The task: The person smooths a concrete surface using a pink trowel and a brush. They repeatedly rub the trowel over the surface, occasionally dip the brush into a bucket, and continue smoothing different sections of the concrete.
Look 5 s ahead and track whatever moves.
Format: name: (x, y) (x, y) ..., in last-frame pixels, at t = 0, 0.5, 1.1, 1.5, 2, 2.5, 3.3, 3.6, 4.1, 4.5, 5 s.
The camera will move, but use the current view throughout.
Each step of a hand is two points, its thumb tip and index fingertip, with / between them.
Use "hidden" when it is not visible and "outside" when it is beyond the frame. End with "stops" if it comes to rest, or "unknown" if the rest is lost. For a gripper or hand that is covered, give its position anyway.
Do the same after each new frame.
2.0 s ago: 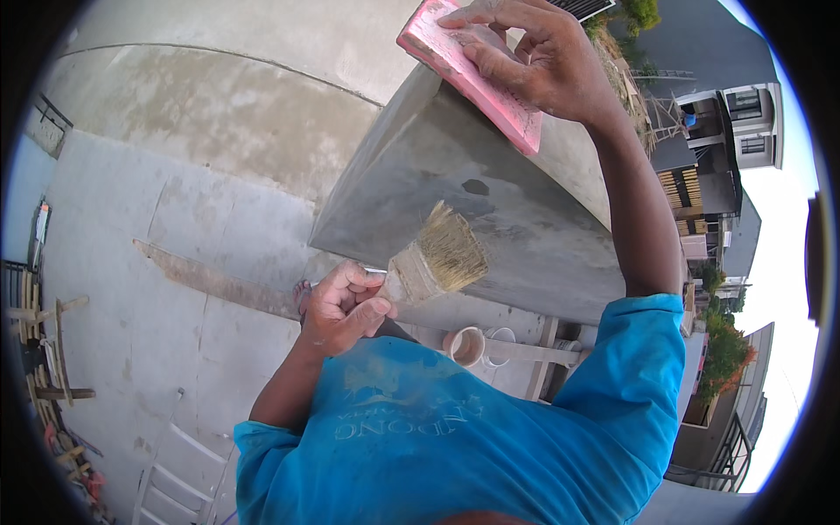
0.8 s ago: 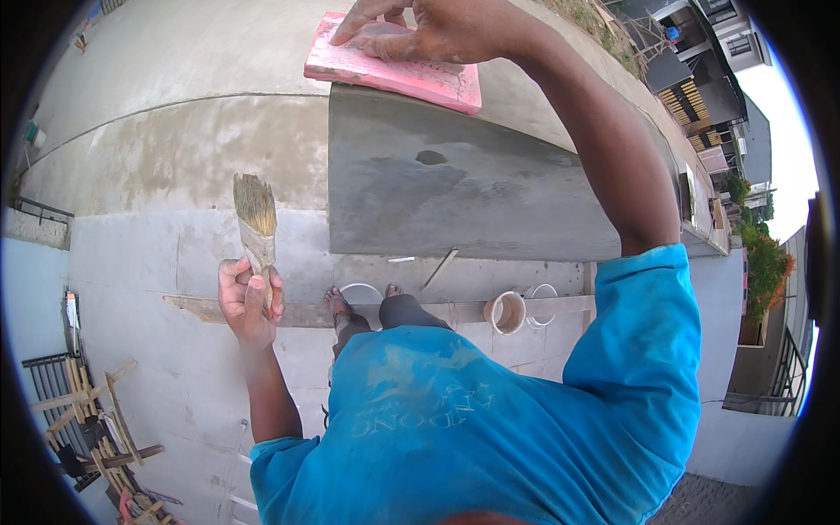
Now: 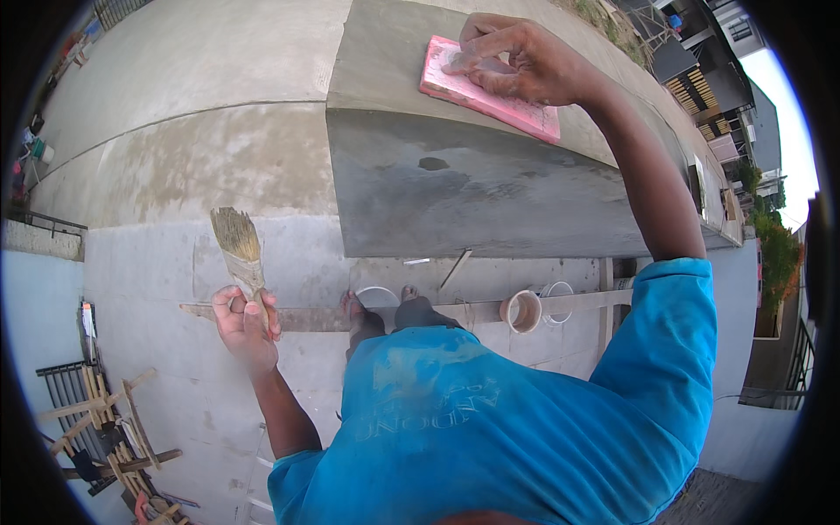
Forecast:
pink float trowel: (488, 89) (456, 68) (455, 74) (460, 72) (432, 50) (439, 57) (325, 319) (316, 332) (319, 323) (267, 195) (349, 29)
worn paint brush: (244, 265) (249, 259) (263, 269) (266, 273) (281, 274) (272, 264) (318, 223) (281, 245) (375, 235) (408, 273) (462, 223)
left hand: (248, 301)/(236, 284) (253, 297)/(245, 283) (262, 305)/(251, 290) (263, 309)/(253, 294) (273, 311)/(263, 298) (269, 303)/(260, 290) (319, 338)/(340, 299) (310, 347)/(323, 306) (307, 342)/(309, 311) (256, 206)/(239, 168) (331, 16)/outside
right hand: (457, 66)/(429, 52) (455, 42)/(431, 28) (445, 58)/(418, 47) (460, 57)/(432, 50) (420, 37)/(398, 36) (432, 44)/(408, 38) (332, 296)/(320, 273) (345, 293)/(346, 261) (351, 271)/(348, 252) (419, 279)/(405, 257) (477, 226)/(467, 206)

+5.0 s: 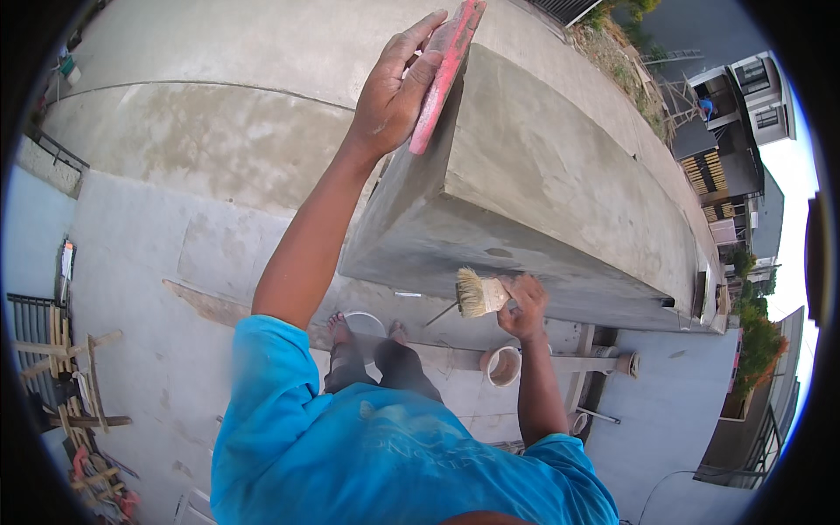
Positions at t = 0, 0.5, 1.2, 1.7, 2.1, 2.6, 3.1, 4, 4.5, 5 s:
pink float trowel: (446, 76) (385, 195) (396, 169) (380, 200) (408, 204) (399, 197) (433, 325) (434, 197) (420, 199) (425, 211)
worn paint brush: (487, 294) (496, 293) (505, 291) (507, 289) (501, 288) (497, 283) (453, 322) (503, 316) (484, 317) (477, 319)
left hand: (434, 55)/(439, 18) (373, 185)/(378, 155) (383, 172)/(394, 131) (363, 214)/(383, 187) (383, 223)/(409, 199) (383, 209)/(393, 176) (433, 345)/(411, 313) (432, 213)/(413, 196) (423, 207)/(407, 180) (428, 220)/(411, 197)
right hand: (500, 299)/(497, 279) (503, 299)/(503, 280) (507, 300)/(507, 279) (506, 297)/(508, 278) (502, 297)/(502, 276) (497, 292)/(501, 273) (469, 336)/(467, 309) (504, 338)/(508, 312) (491, 338)/(492, 313) (484, 341)/(486, 316)

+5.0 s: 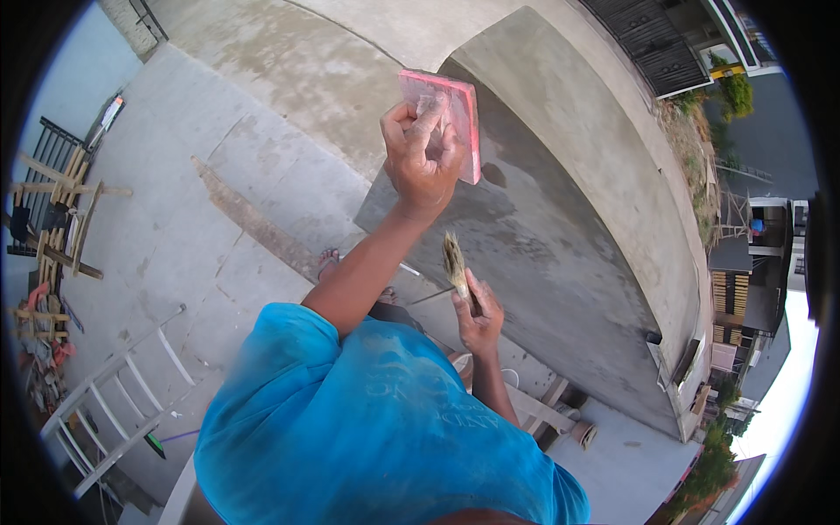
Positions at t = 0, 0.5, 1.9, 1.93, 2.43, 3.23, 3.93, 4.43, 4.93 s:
pink float trowel: (444, 121) (428, 142) (424, 310) (431, 309) (512, 372) (678, 404) (684, 401) (707, 410) (708, 251)
worn paint brush: (457, 272) (458, 273) (425, 235) (427, 230) (545, 263) (519, 362) (520, 350) (512, 337) (436, 288)
left hand: (444, 134)/(436, 99) (425, 140)/(416, 106) (407, 288)/(443, 252) (409, 289)/(442, 254) (514, 315)/(537, 303) (490, 361)/(506, 379) (482, 347)/(499, 364) (478, 342)/(495, 357) (397, 306)/(410, 311)
right hand: (454, 298)/(467, 272) (452, 297)/(465, 272) (435, 301)/(439, 285) (438, 305)/(443, 286) (543, 383)/(521, 326) (690, 400)/(696, 390) (697, 392)/(695, 383) (719, 403)/(721, 387) (727, 238)/(725, 205)

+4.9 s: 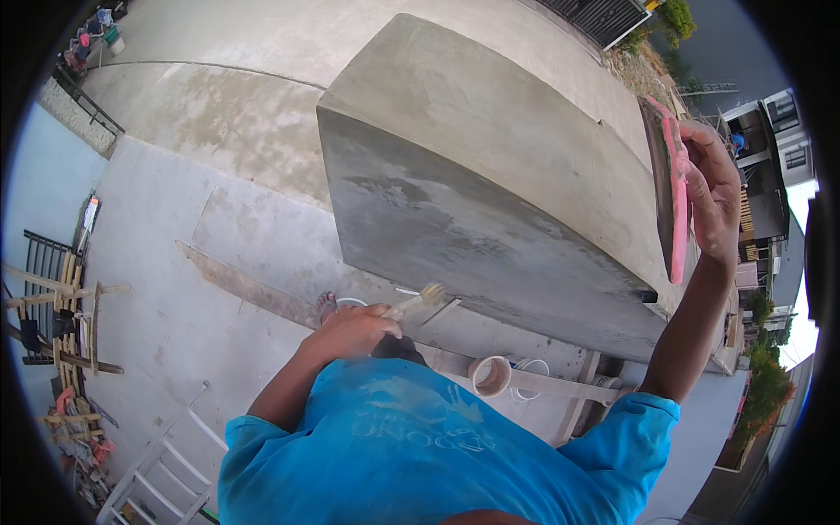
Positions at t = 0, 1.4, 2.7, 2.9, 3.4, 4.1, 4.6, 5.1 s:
pink float trowel: (667, 186) (461, 60) (503, 88) (460, 68) (449, 54) (393, 34) (456, 54) (490, 85)
worn paint brush: (412, 307) (273, 321) (272, 311) (273, 307) (273, 303) (275, 308) (275, 305) (266, 293)
left hand: (379, 334)/(394, 335) (275, 333)/(282, 334) (276, 323)/(281, 326) (277, 321)/(282, 323) (276, 318)/(282, 320) (277, 322)/(283, 324) (277, 321)/(283, 322) (271, 313)/(277, 313)
right hand: (682, 164)/(670, 128) (455, 40)/(438, 24) (498, 74)/(468, 54) (456, 48)/(439, 32) (454, 37)/(437, 19) (398, 28)/(392, 15) (454, 33)/(438, 15) (479, 69)/(457, 54)

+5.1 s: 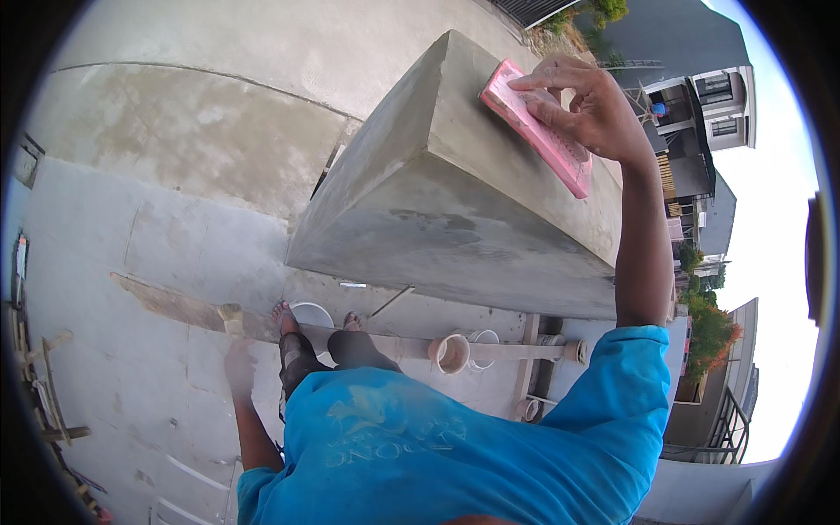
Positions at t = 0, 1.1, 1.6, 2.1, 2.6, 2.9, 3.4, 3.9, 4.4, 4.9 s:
pink float trowel: (538, 127) (544, 289) (314, 336) (290, 352) (258, 280) (274, 133) (436, 62) (367, 101) (336, 182) (399, 112)
worn paint brush: (234, 324) (289, 286) (323, 230) (276, 275) (298, 294) (403, 287) (435, 262) stops
left hand: (245, 345)/(251, 343) (289, 328)/(306, 332) (310, 331)/(317, 294) (249, 339)/(253, 304) (255, 304)/(257, 267) (272, 161)/(257, 104) (397, 78)/(446, 18) (344, 120)/(364, 63) (318, 192)/(345, 154) (366, 132)/(409, 88)
right hand: (528, 109)/(509, 88) (560, 305)/(563, 265) (331, 310)/(301, 274) (288, 329)/(269, 314) (326, 320)/(317, 263) (410, 299)/(407, 261) (442, 272)/(438, 241) stops

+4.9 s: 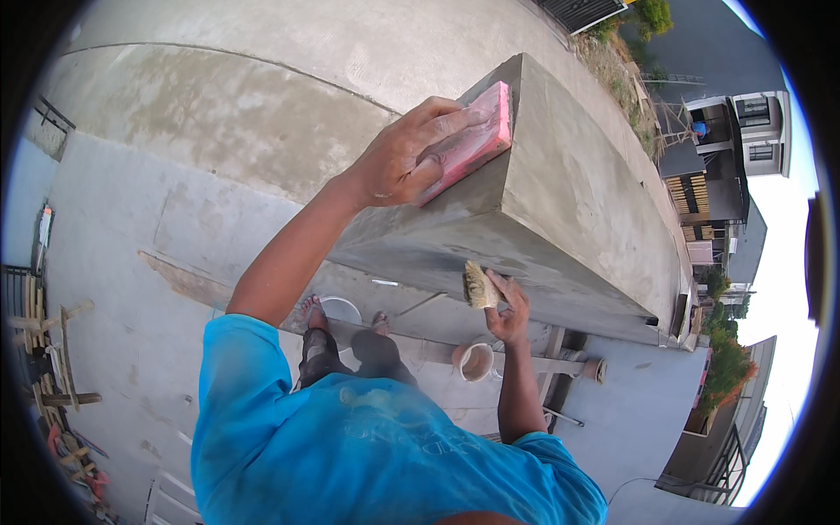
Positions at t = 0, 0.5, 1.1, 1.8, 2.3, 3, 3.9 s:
pink float trowel: (465, 142) (513, 109) (273, 268) (319, 328) (696, 180) (541, 103) (640, 221)
worn paint brush: (484, 289) (485, 287) (433, 275) (273, 254) (288, 281) (262, 298) (261, 314)
left hand: (426, 157)/(478, 117) (460, 126)/(522, 79) (259, 284)/(259, 247) (297, 362)/(291, 317) (315, 328)/(302, 298) (277, 322)/(269, 311) (269, 338)/(261, 334)
right hand: (485, 300)/(489, 272) (484, 298)/(487, 271) (428, 294)/(437, 272) (341, 383)/(344, 316) (717, 179)/(728, 124) (546, 84)/(525, 52) (642, 224)/(626, 194)

